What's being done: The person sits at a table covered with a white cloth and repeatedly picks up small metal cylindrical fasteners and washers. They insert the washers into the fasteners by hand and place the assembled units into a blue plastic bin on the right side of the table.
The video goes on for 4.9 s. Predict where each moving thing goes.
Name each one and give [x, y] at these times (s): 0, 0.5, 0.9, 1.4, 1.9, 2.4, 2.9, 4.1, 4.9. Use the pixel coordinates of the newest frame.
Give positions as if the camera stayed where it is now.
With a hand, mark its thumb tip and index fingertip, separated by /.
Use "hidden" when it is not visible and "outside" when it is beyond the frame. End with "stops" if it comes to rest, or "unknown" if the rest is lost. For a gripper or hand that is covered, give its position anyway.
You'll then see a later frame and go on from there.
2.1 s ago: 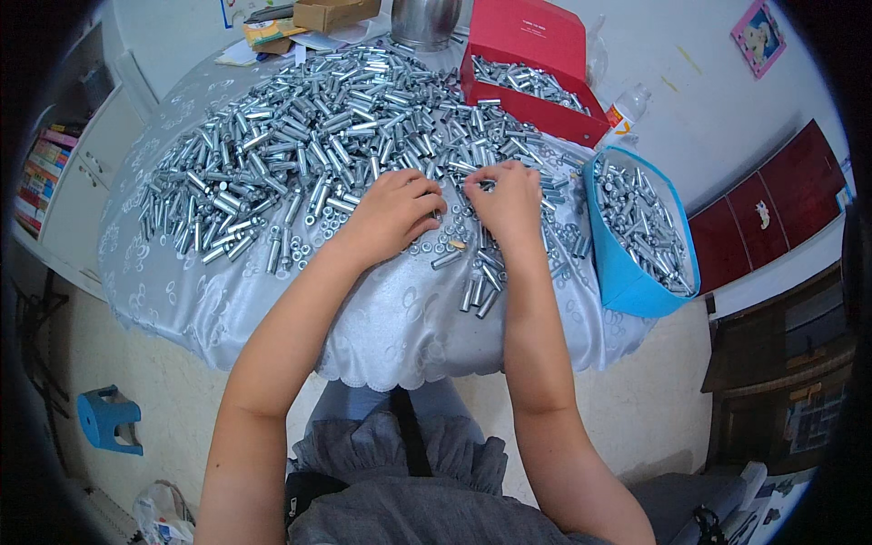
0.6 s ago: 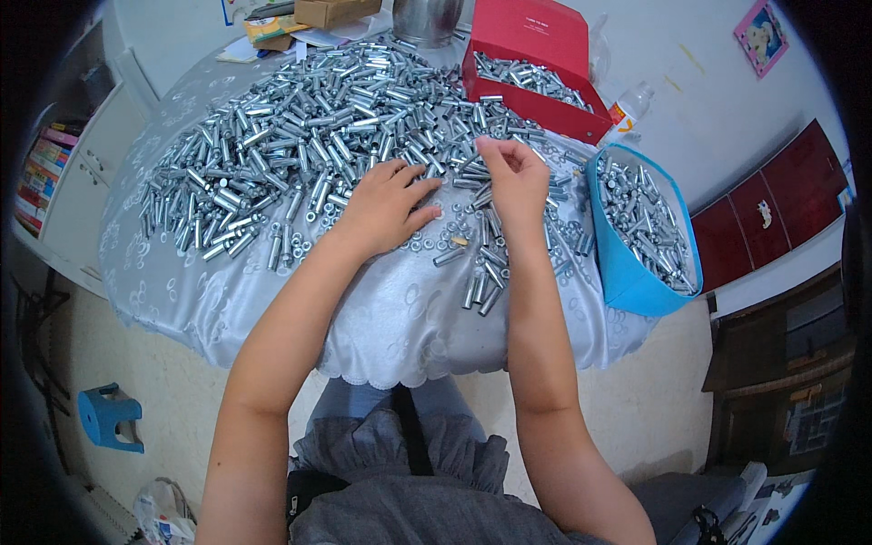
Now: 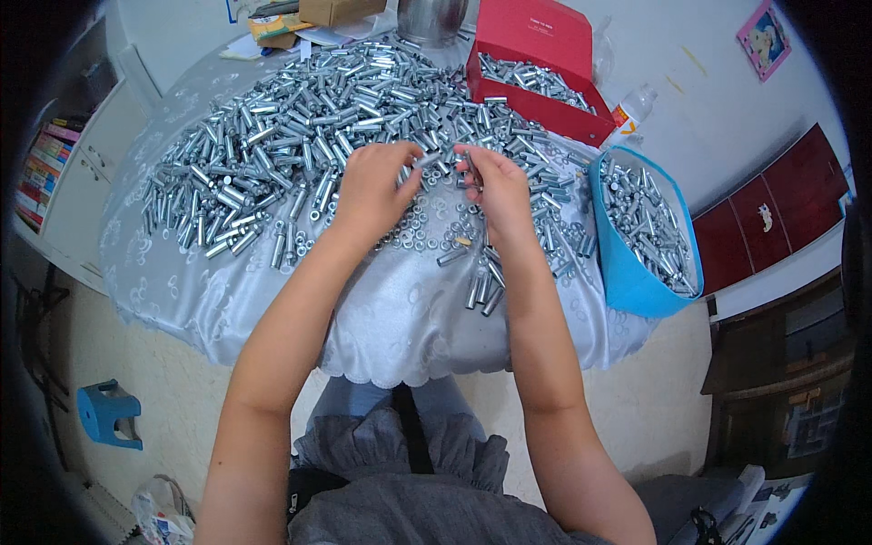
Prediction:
silver metal sleeve: [426, 161] [417, 149] [422, 155] [425, 163] [420, 170] [413, 165] [405, 159] [390, 170] [404, 188]
silver threaded bolt: [471, 166] [440, 158] [440, 156] [439, 167] [440, 170] [445, 182] [423, 155] [408, 159] [419, 186]
flat metal washer: hidden hidden hidden hidden hidden hidden hidden [441, 210] [428, 182]
left hand: [415, 176]/[416, 157] [400, 148]/[406, 146] [405, 152]/[411, 148] [411, 157]/[416, 151] [432, 180]/[435, 171] [443, 192]/[445, 186] [419, 160]/[423, 155] [399, 151]/[406, 162] [416, 174]/[416, 179]
right hand: [469, 153]/[456, 151] [446, 168]/[440, 153] [445, 171]/[441, 159] [443, 173]/[443, 162] [447, 173]/[444, 155] [448, 166]/[432, 158] [435, 163]/[437, 160] [442, 204]/[452, 196] [437, 170]/[433, 169]

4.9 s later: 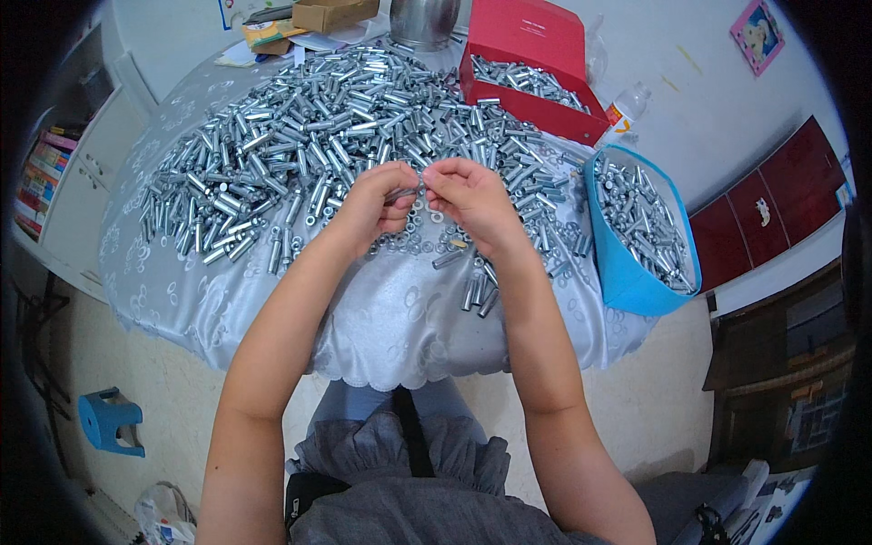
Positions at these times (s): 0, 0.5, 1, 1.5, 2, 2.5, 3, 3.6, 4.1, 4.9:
silver metal sleeve: [399, 192] [395, 191] [394, 188] [369, 168] [370, 170] [374, 172] [379, 171] [400, 182] [401, 186] [396, 192]
silver threaded bolt: [414, 189] [408, 185] [405, 182] [379, 156] [379, 160] [384, 162] [388, 165] [409, 181] [410, 183] [407, 188]
small metal lock washer: hidden hidden hidden hidden hidden hidden [426, 204] [414, 181] [415, 180] [410, 186]
left hand: [411, 177]/[411, 183] [406, 173]/[409, 183] [407, 164]/[411, 183] [376, 145]/[384, 162] [373, 153]/[381, 167] [378, 154]/[385, 169] [384, 156]/[391, 170] [402, 169]/[405, 182] [406, 173]/[407, 187] [412, 172]/[407, 186]
right hand: [431, 173]/[428, 173] [422, 176]/[423, 175] [416, 181]/[415, 171] [441, 193]/[434, 187] [439, 197]/[427, 188] [433, 209]/[431, 201] [438, 210]/[435, 198] [425, 176]/[420, 178] [423, 174]/[416, 174] [417, 185]/[421, 180]

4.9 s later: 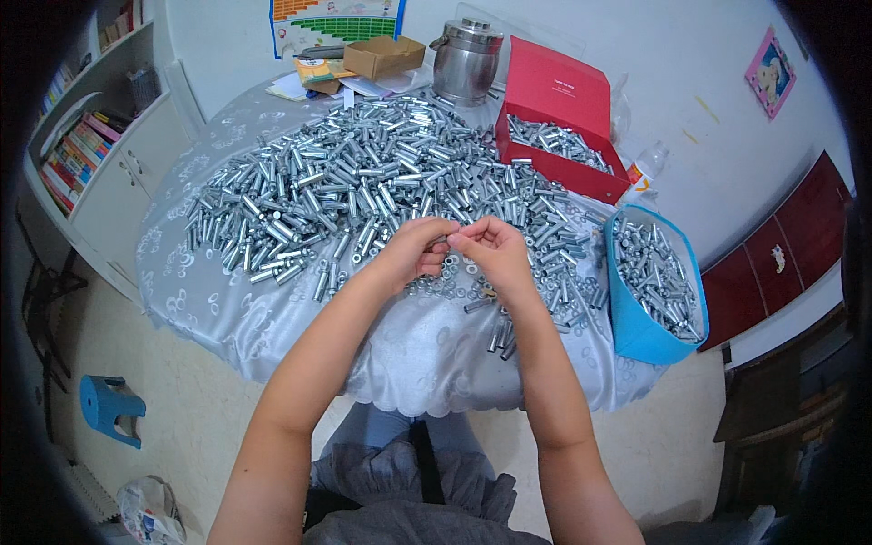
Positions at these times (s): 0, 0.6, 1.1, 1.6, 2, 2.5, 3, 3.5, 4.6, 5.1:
silver metal sleeve: [437, 241] [435, 228] [422, 227] [440, 239] [439, 239] [439, 238] [434, 226] [432, 229] [434, 238] [436, 238]
silver threaded bolt: [447, 238] [449, 224] [433, 223] [451, 235] [450, 235] [448, 236] [447, 223] [445, 225] [446, 237] [445, 237]
small hex nut: hidden hidden [463, 271] [458, 235] [458, 232] [452, 230] [467, 223] [455, 262] [468, 226] [452, 234]
left hand: [452, 224]/[447, 237] [445, 215]/[445, 226] [430, 213]/[438, 226] [447, 227]/[448, 235] unknown
right hand: [456, 237]/[460, 232] [457, 239]/[460, 232] [469, 278]/[472, 266] [465, 232]/[461, 234] [465, 230]/[460, 233] [457, 236]/[454, 228] [468, 234]/[470, 220] [458, 272]/[461, 258] [466, 237]/[473, 221] [455, 243]/[458, 228]

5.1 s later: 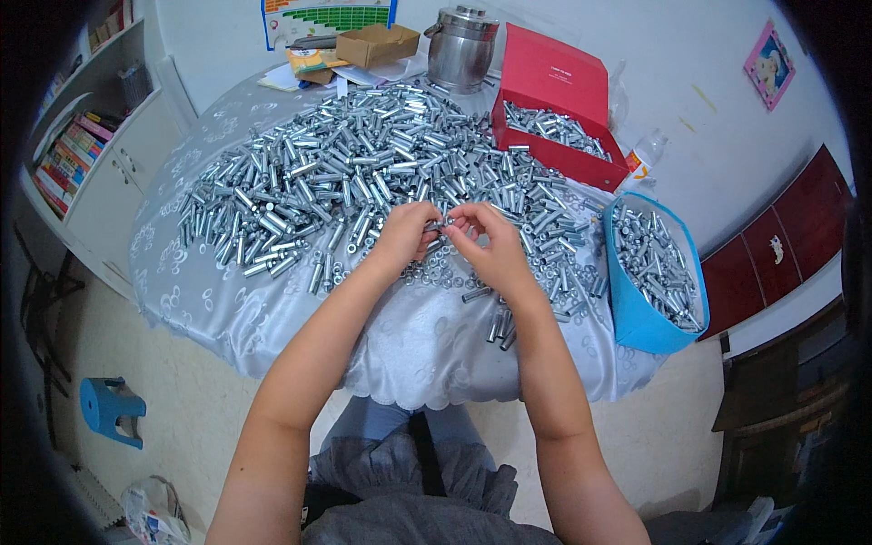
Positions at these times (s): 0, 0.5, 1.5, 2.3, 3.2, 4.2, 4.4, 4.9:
silver metal sleeve: [432, 226] [424, 208] [425, 208] [423, 208] [425, 211] [438, 227] [438, 225] [491, 211]
silver threaded bolt: [441, 225] [441, 215] [443, 217] [442, 217] [443, 225] [445, 230] [443, 227] [488, 208]
left hand: [432, 210]/[438, 224] [437, 200]/[438, 213] [443, 202]/[442, 214] [440, 201]/[438, 217] [441, 202]/[439, 219] [436, 200]/[441, 221] [439, 201]/[440, 219] [438, 242]/[434, 252]
right hand: [452, 231]/[454, 216] [451, 230]/[457, 231] [453, 238]/[458, 223] [451, 240]/[457, 221] [453, 242]/[457, 225] [449, 239]/[448, 222] [447, 236]/[448, 235] [490, 200]/[487, 218]

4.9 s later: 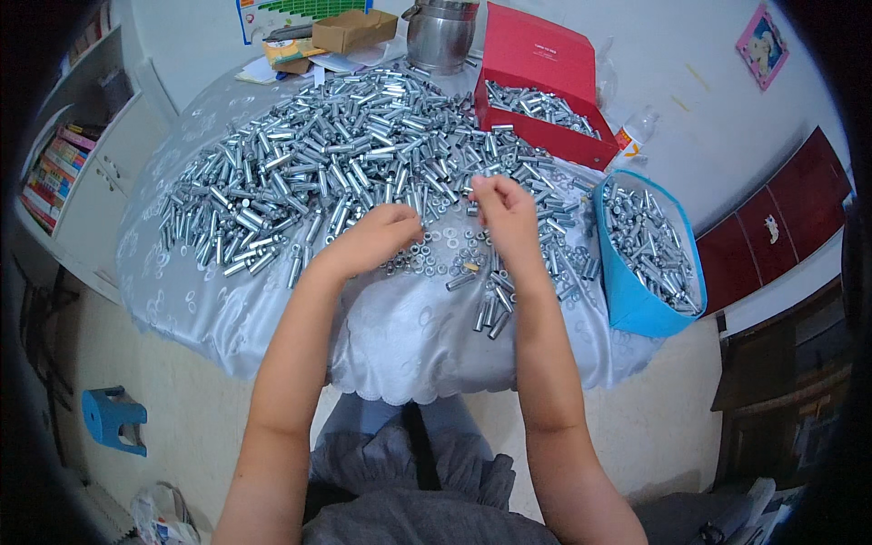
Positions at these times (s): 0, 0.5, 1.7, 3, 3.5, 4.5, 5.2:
silver metal sleeve: hidden hidden [417, 174] [435, 188] [412, 199] [377, 192] [413, 193]
silver threaded bolt: hidden hidden [445, 197] [449, 186] [436, 198] hidden [424, 187]
flat metal washer: hidden hidden hidden hidden hidden [447, 218] [445, 193]
left hand: [418, 229]/[416, 240] [388, 174]/[351, 122] [414, 188]/[418, 162] [441, 199]/[441, 184] [434, 188]/[436, 203] [397, 168]/[393, 206] [416, 177]/[411, 216]
right hand: [471, 182]/[469, 202] [492, 173]/[486, 192] [451, 218]/[446, 198] [457, 190]/[463, 170] [452, 190]/[444, 188] [452, 219]/[455, 217] [452, 197]/[442, 193]

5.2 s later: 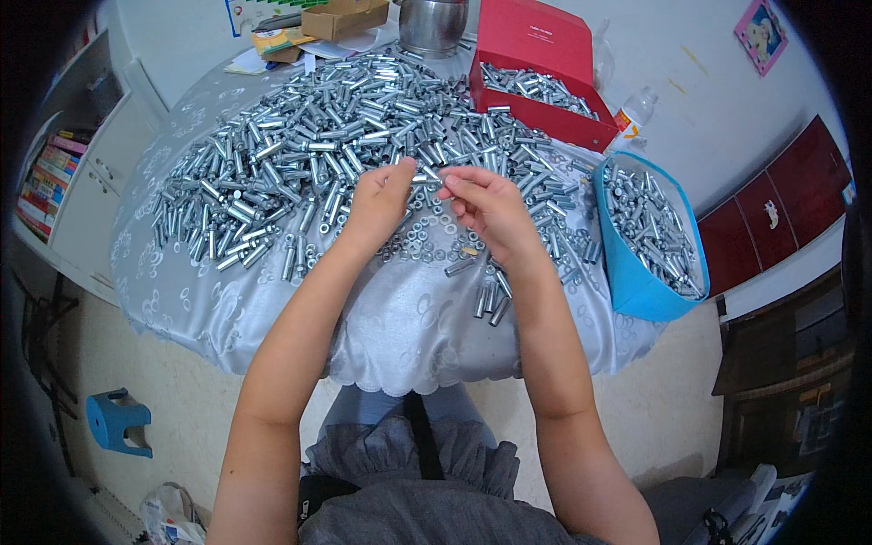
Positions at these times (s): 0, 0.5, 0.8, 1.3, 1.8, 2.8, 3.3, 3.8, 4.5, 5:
silver metal sleeve: [409, 177] [419, 184] [420, 184] [418, 181] [351, 147] [348, 148] stops
silver threaded bolt: [420, 170] [432, 184] [432, 184] [427, 181] [361, 137] [357, 140] [356, 139] [360, 142] [348, 146] [353, 146]
left hand: [411, 161]/[407, 200] [420, 161]/[405, 196] [418, 160]/[404, 195] [413, 158]/[405, 198] [352, 130]/[343, 170] [348, 130]/[340, 169] [347, 132]/[340, 168] [352, 133]/[342, 172] [343, 142]/[339, 173] [347, 143]/[343, 174]
right hand: [449, 180]/[438, 176] [449, 181]/[438, 181] [448, 184]/[439, 178] [439, 179]/[432, 176] [420, 208]/[417, 201] [446, 221]/[447, 210] [423, 208]/[421, 180] [436, 199]/[422, 185] [440, 198]/[436, 189] [445, 203]/[437, 202]

